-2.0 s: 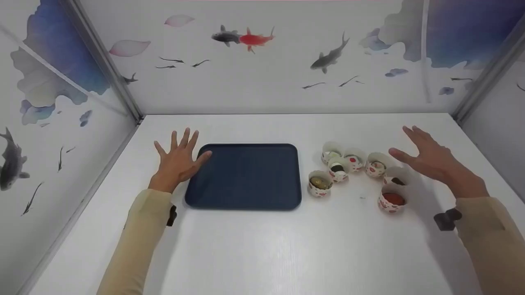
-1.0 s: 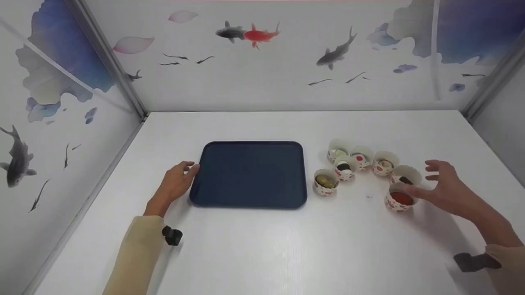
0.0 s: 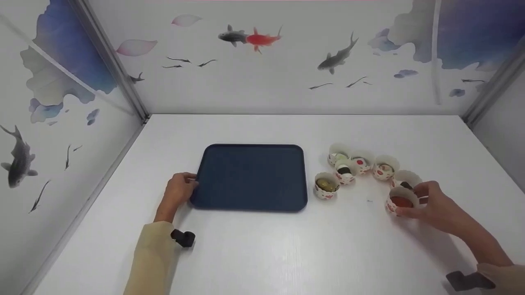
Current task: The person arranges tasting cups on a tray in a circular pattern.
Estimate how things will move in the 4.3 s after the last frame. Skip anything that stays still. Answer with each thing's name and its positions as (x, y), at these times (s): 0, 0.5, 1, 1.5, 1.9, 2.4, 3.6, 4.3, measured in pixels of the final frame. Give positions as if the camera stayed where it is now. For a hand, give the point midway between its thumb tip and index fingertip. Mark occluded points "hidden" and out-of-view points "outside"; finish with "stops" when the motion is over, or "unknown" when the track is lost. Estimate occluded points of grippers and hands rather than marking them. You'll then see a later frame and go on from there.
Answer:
paper cup with red-orange contents: (401, 202) (398, 203) (393, 198) (380, 185) (366, 173) (337, 162) (283, 152) (263, 152)
right hand: (408, 201) (406, 199) (395, 193) (382, 181) (365, 171) (338, 159) (284, 149) (263, 149)

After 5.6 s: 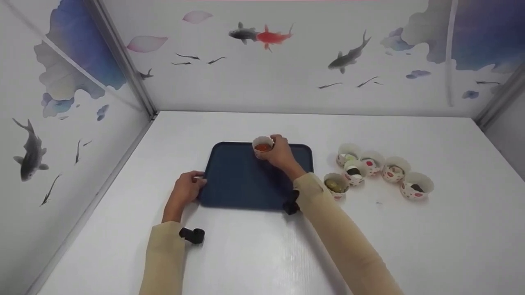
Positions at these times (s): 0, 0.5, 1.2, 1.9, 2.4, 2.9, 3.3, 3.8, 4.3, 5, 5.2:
right hand: (268, 146) (276, 137) (290, 139) (324, 150) (355, 156) (390, 167) (410, 168) (418, 172) (421, 176) (415, 183) (414, 185)

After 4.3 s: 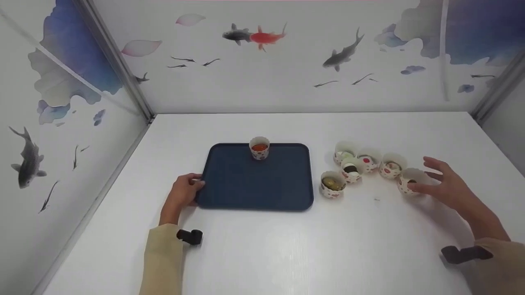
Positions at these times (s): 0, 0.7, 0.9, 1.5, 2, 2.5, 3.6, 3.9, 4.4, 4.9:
paper cup with dark green piece: (413, 181) (414, 180) (414, 182) (418, 175) (410, 170) (389, 167) (333, 161) (316, 163) (296, 164) (283, 163)
right hand: (417, 172) (412, 179) (411, 180) (416, 173) (406, 167) (387, 166) (335, 162) (318, 163) (298, 164) (286, 165)

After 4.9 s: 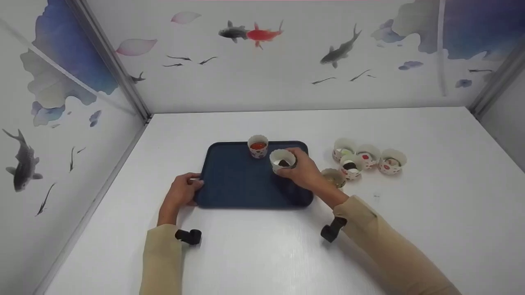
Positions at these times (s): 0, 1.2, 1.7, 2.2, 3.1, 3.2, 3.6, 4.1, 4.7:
paper cup with dark green piece: (282, 161) (273, 157) stops
right hand: (285, 163) (277, 157) (277, 157) (277, 156) (297, 152) (301, 153) (319, 157) (333, 170) (337, 180)

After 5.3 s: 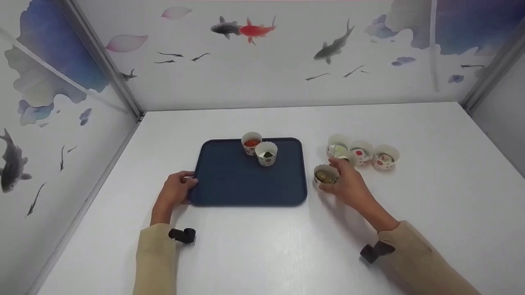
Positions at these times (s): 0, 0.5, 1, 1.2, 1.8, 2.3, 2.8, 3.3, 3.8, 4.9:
paper cup with olive-yellow contents: (326, 177) (323, 178) (306, 174) (297, 174) (278, 172) (269, 171) stops
right hand: (328, 173) (327, 175) (309, 171) (300, 172) (280, 171) (271, 171) (273, 172) (273, 172) (274, 172) (320, 157)

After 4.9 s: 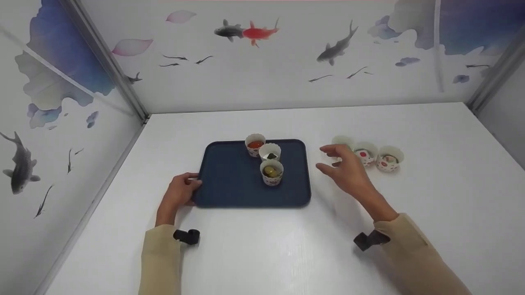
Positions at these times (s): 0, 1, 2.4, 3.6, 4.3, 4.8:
paper cup with pale pinkish piece: (390, 159) (390, 159) (390, 159) (394, 148) (375, 144) (354, 149)
right hand: (323, 159) (387, 138) (387, 154) (394, 143) (374, 141) (352, 147)

